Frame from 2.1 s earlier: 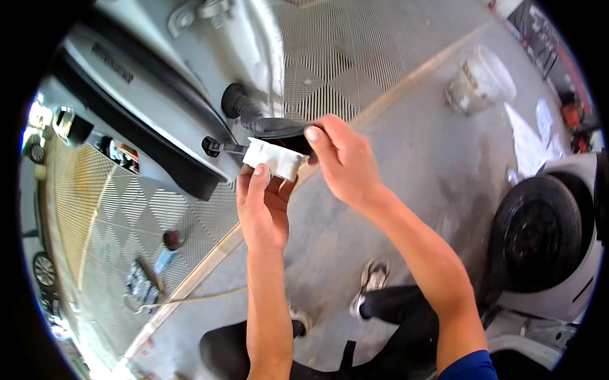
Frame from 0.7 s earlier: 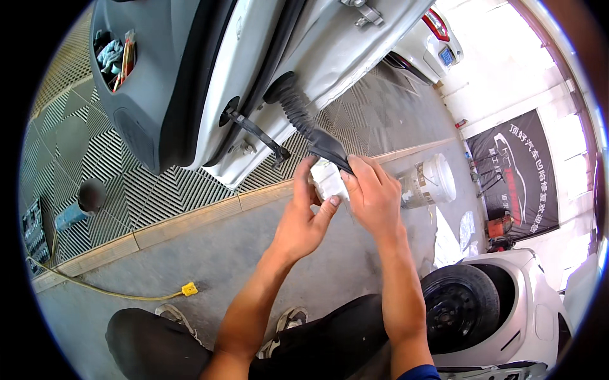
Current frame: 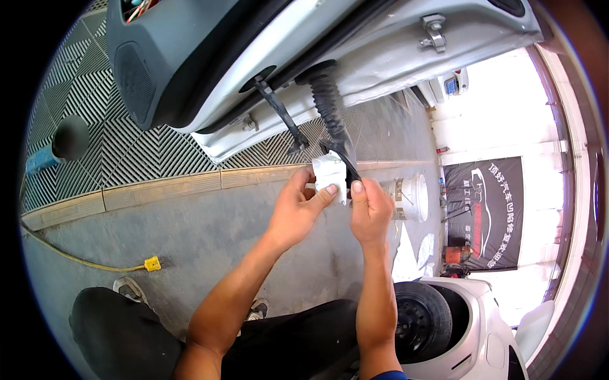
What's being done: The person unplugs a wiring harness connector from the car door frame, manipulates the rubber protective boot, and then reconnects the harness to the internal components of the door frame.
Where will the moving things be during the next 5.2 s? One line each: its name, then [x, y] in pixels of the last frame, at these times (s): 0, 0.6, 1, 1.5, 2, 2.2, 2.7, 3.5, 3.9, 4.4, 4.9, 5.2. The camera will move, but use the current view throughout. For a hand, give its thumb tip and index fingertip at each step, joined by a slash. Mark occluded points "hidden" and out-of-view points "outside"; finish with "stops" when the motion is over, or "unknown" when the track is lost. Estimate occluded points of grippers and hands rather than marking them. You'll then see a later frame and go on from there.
white wiring harness connector: [329, 175] [331, 168] [329, 167] [330, 166] [332, 167] [331, 166] [329, 166] [332, 164] [326, 159] stops
black ribbed rubber boot: [344, 152] [350, 156] [350, 157] [352, 157] [353, 155] [352, 155] [348, 151] [346, 141] [339, 139] [344, 141] [339, 134] [338, 133]
left hand: [333, 187]/[325, 175] [334, 183]/[318, 169] [330, 183]/[313, 171] [328, 181]/[309, 169] [328, 185]/[310, 172] [327, 185]/[308, 172] [328, 184]/[308, 168] [346, 161]/[335, 157] [341, 162]/[325, 157] [342, 161]/[325, 159] [343, 162]/[327, 151] [335, 153]/[327, 154]
right hand: [354, 187]/[357, 191] [367, 186]/[370, 200] [370, 186]/[367, 197] [376, 179]/[368, 188] [377, 178]/[372, 188] [373, 181]/[372, 193] [365, 184]/[366, 194] [365, 174]/[369, 189] [356, 166]/[363, 173] [361, 168]/[362, 173] [353, 151]/[358, 138] [351, 154]/[355, 147]

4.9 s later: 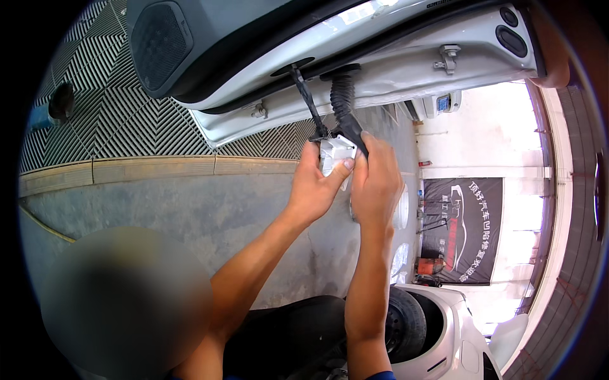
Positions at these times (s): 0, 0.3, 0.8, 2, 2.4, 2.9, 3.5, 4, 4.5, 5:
black ribbed rubber boot: [351, 130] [350, 129] [352, 134] [361, 141] [360, 135] [354, 133] [353, 135] [354, 140] stops
left hand: [351, 157]/[335, 146] [345, 148]/[334, 148] [348, 150]/[331, 153] [352, 158]/[333, 155] [352, 165]/[334, 153] [349, 161]/[335, 149] [349, 159]/[335, 152] [345, 149]/[333, 153] [347, 145]/[333, 148] [347, 141]/[332, 148]
right hand: [362, 148]/[368, 137] [359, 151]/[363, 145] [362, 151]/[362, 150] [375, 152]/[371, 158] [376, 145]/[372, 151] [367, 151]/[367, 147] [362, 157]/[365, 150] [362, 162]/[365, 153] [357, 176]/[366, 162] [352, 191]/[365, 171]

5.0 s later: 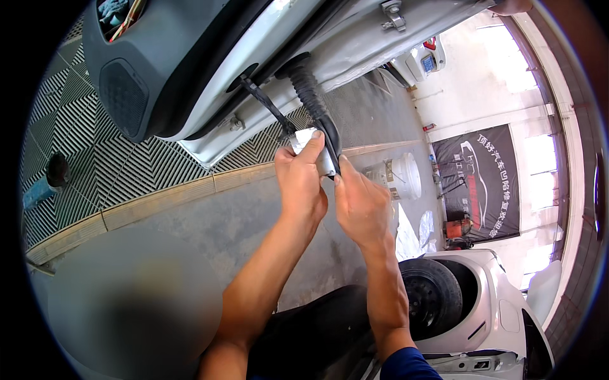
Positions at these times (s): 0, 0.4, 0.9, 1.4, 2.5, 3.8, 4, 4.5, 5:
white wiring harness connector: [311, 148] [307, 151] [303, 155] [315, 142] [297, 67] [323, 98] [329, 96] [295, 74] [294, 81]
black ribbed rubber boot: [327, 130] [325, 134] [322, 137] [328, 120] [317, 77] [340, 92] [346, 91] [327, 70] [317, 66]
left hand: [318, 132]/[308, 143] [315, 139]/[320, 143] [309, 135]/[322, 141] [320, 171]/[292, 153] [325, 87]/[305, 52] [343, 121]/[320, 76] [352, 117]/[327, 75] [326, 30]/[306, 26] [327, 42]/[305, 45]
right hand: [338, 180]/[344, 157] [335, 183]/[345, 157] [324, 177]/[346, 148] [351, 142]/[345, 140] [303, 102]/[320, 90] [341, 120]/[351, 127] [347, 124]/[359, 130] [326, 105]/[326, 110] [305, 88]/[300, 98]

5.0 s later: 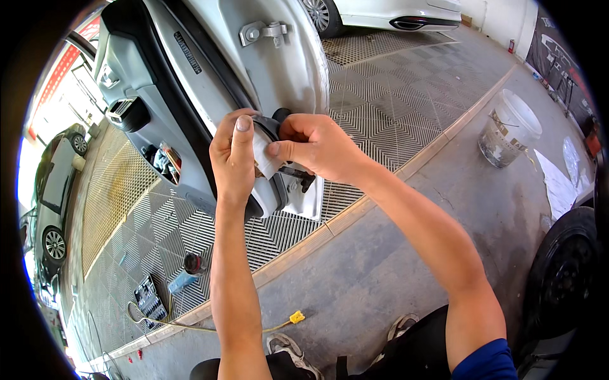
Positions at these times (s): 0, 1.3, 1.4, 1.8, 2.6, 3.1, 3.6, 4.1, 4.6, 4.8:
white wiring harness connector: [264, 152] [283, 140] [282, 142] [278, 145] [273, 152] [276, 150] [274, 161] [285, 160] [284, 157] [310, 148]
black ribbed rubber boot: [270, 126] [291, 130] [289, 130] [283, 130] [280, 129] [280, 129] [280, 136] [287, 135] [288, 133] [305, 125]
left hand: [246, 116]/[257, 117] [262, 95]/[268, 123] [257, 97]/[266, 122] [256, 102]/[266, 128] [245, 115]/[258, 132] [244, 121]/[259, 135] [250, 132]/[270, 124] [258, 130]/[279, 130] [258, 131]/[288, 124] [242, 135]/[293, 120]
right hand: [273, 151]/[287, 153] [314, 147]/[334, 153] [313, 150]/[331, 155] [302, 159]/[315, 152] [298, 156]/[314, 155] [306, 149]/[317, 153] [307, 155]/[322, 145] [323, 162]/[324, 152] [325, 164]/[310, 106] [338, 160]/[337, 103]

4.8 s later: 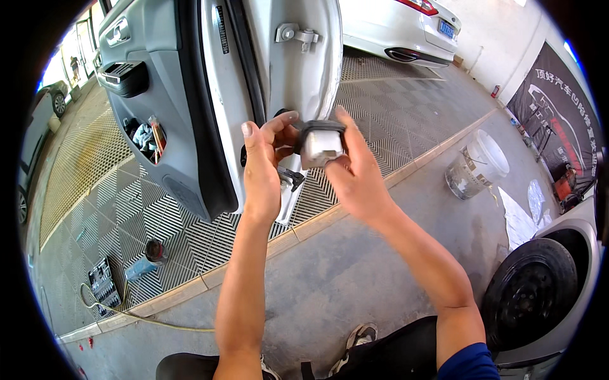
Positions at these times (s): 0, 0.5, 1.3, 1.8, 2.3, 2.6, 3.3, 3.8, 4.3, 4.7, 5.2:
white wiring harness connector: [322, 148] [334, 166] [333, 177] [334, 188] [315, 191] [307, 221] stops
black ribbed rubber boot: [317, 127] [328, 145] [319, 154] [322, 159] [315, 166] [307, 179] stops
left hand: [253, 124]/[295, 122] [276, 145]/[302, 151] [320, 158]/[339, 156] [319, 165]/[338, 163] [273, 227]/[275, 228] [181, 213]/[187, 215] [194, 213]/[218, 209] [159, 183]/[171, 194] [160, 144]/[155, 137] [162, 151]/[153, 139] [156, 166]/[153, 155]
right hand: [331, 165]/[338, 115] [344, 146]/[351, 138] [342, 157]/[348, 150] [336, 171]/[344, 163] [343, 202]/[341, 178] [365, 188]/[361, 174] [376, 197]/[377, 195] [397, 199]/[398, 192] [441, 326]/[440, 324] [421, 270]/[415, 273] [316, 238]/[310, 240]

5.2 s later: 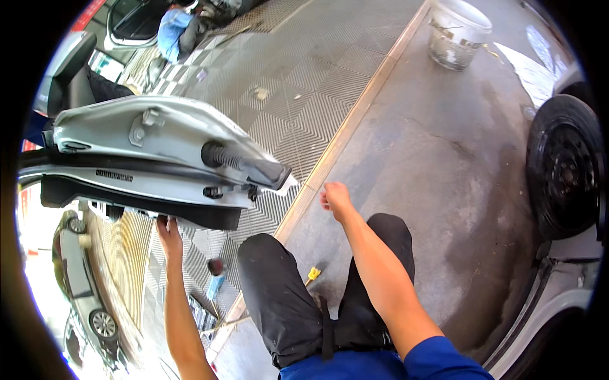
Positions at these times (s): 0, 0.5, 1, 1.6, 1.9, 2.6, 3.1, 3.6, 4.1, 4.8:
yellow extension socket with cord: [313, 274] [313, 274] [250, 265] [254, 248] [254, 248] [251, 259] [245, 255] stops
left hand: [173, 216]/[166, 209] [179, 227]/[172, 219] [245, 289]/[242, 286] [145, 224]/[146, 220] [195, 233]/[193, 229] [265, 267]/[264, 270] [190, 244]/[183, 242] [190, 232]/[177, 219] [191, 234]/[176, 219] [217, 239]/[233, 231]
right hand: [326, 184]/[324, 187] [306, 245]/[299, 233] [261, 263]/[252, 257] [280, 197]/[273, 202] [284, 214]/[286, 219] [307, 190]/[305, 194] [289, 183]/[287, 185] [290, 180]/[289, 185] [278, 169]/[277, 175] [270, 212]/[271, 211]

